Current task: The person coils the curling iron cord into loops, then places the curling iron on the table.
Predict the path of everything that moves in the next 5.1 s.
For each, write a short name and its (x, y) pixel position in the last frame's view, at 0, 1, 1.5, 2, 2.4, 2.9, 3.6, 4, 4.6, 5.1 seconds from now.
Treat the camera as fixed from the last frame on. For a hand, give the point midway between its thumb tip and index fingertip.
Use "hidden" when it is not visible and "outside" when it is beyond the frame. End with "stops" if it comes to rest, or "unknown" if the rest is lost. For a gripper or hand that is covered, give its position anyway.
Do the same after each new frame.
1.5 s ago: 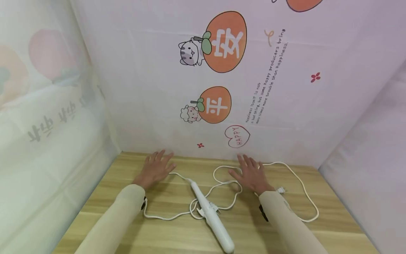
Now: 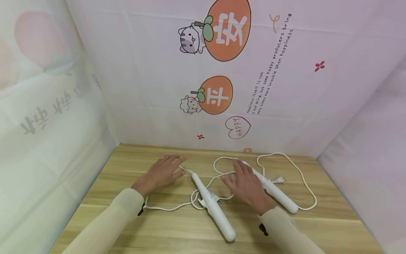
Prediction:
white curling iron with cord: (213, 205) (213, 205) (213, 205) (213, 205) (212, 204) (213, 203) (215, 195) (217, 192) (217, 187) (219, 186)
left hand: (189, 165) (192, 171) (195, 172) (197, 173) (199, 175) (199, 179) (197, 176) (196, 175) stops
right hand: (232, 168) (225, 188) (222, 197) (218, 209) (221, 216) (223, 216) (229, 206) (232, 201) (234, 194) (235, 192)

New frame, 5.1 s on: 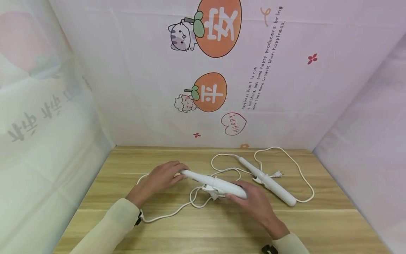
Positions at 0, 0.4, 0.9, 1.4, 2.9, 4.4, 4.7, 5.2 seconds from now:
white curling iron with cord: (216, 183) (217, 183) (219, 182) (221, 181) (235, 170) (231, 190) (232, 179) (238, 172)
left hand: (191, 174) (190, 174) (190, 173) (191, 174) (175, 170) (199, 180) (198, 175) (201, 180)
right hand: (233, 189) (233, 188) (234, 186) (237, 185) (256, 175) (254, 191) (253, 182) (256, 177)

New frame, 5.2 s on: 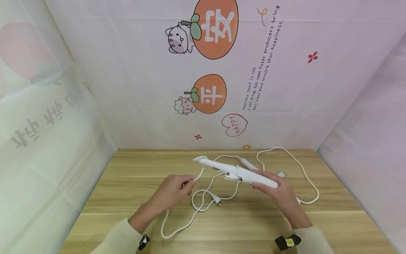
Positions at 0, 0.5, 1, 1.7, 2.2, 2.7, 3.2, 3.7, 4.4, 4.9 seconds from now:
white curling iron with cord: (239, 174) (234, 185) (234, 197) (233, 181) (235, 179) (235, 180) (232, 192) (236, 189) (236, 179) (237, 172)
left hand: (201, 182) (198, 181) (201, 181) (201, 186) (203, 187) (200, 184) (201, 174) (203, 174) (207, 180) (208, 179)
right hand: (257, 178) (255, 188) (257, 197) (256, 184) (256, 181) (254, 182) (253, 193) (259, 191) (258, 182) (258, 177)

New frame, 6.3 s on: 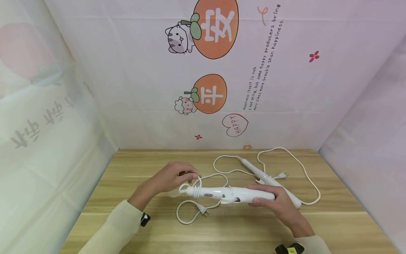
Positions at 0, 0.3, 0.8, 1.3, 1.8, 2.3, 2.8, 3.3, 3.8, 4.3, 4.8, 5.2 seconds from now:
white curling iron with cord: (231, 194) (233, 188) (232, 181) (236, 173) (237, 178) (230, 190) (230, 197) (230, 187) (230, 182) (234, 175) (239, 174) (229, 191)
left hand: (202, 178) (203, 181) (208, 181) (206, 183) (202, 181) (200, 178) (202, 181) (201, 184) (204, 189) (206, 186) (203, 181) (203, 176)
right hand: (255, 194) (257, 189) (256, 183) (259, 178) (257, 181) (252, 191) (253, 196) (255, 188) (253, 184) (258, 180) (261, 179) (251, 192)

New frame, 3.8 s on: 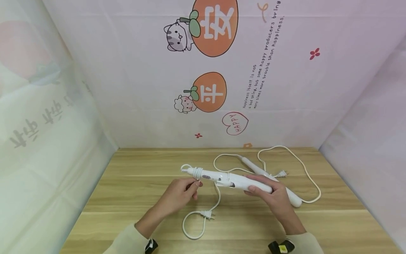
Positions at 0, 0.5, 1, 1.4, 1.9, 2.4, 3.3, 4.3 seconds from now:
white curling iron with cord: (230, 181) (234, 174) (239, 173) (229, 190) (229, 196) (231, 184) (235, 177) (229, 197)
left hand: (204, 188) (206, 185) (203, 180) (203, 175) (201, 181) (202, 182) (205, 185) (204, 182)
right hand: (254, 183) (258, 179) (261, 178) (252, 191) (254, 194) (257, 184) (257, 181) (254, 195)

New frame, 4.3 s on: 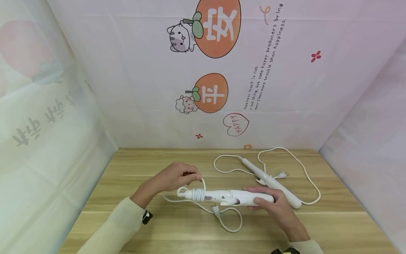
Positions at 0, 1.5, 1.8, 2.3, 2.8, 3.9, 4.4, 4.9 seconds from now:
white curling iron with cord: (230, 198) (237, 176) (232, 184) (229, 195) (227, 194) (229, 177) (232, 175) (228, 187)
right hand: (255, 196) (258, 181) (253, 187) (253, 194) (252, 193) (250, 181) (253, 180) (251, 189)

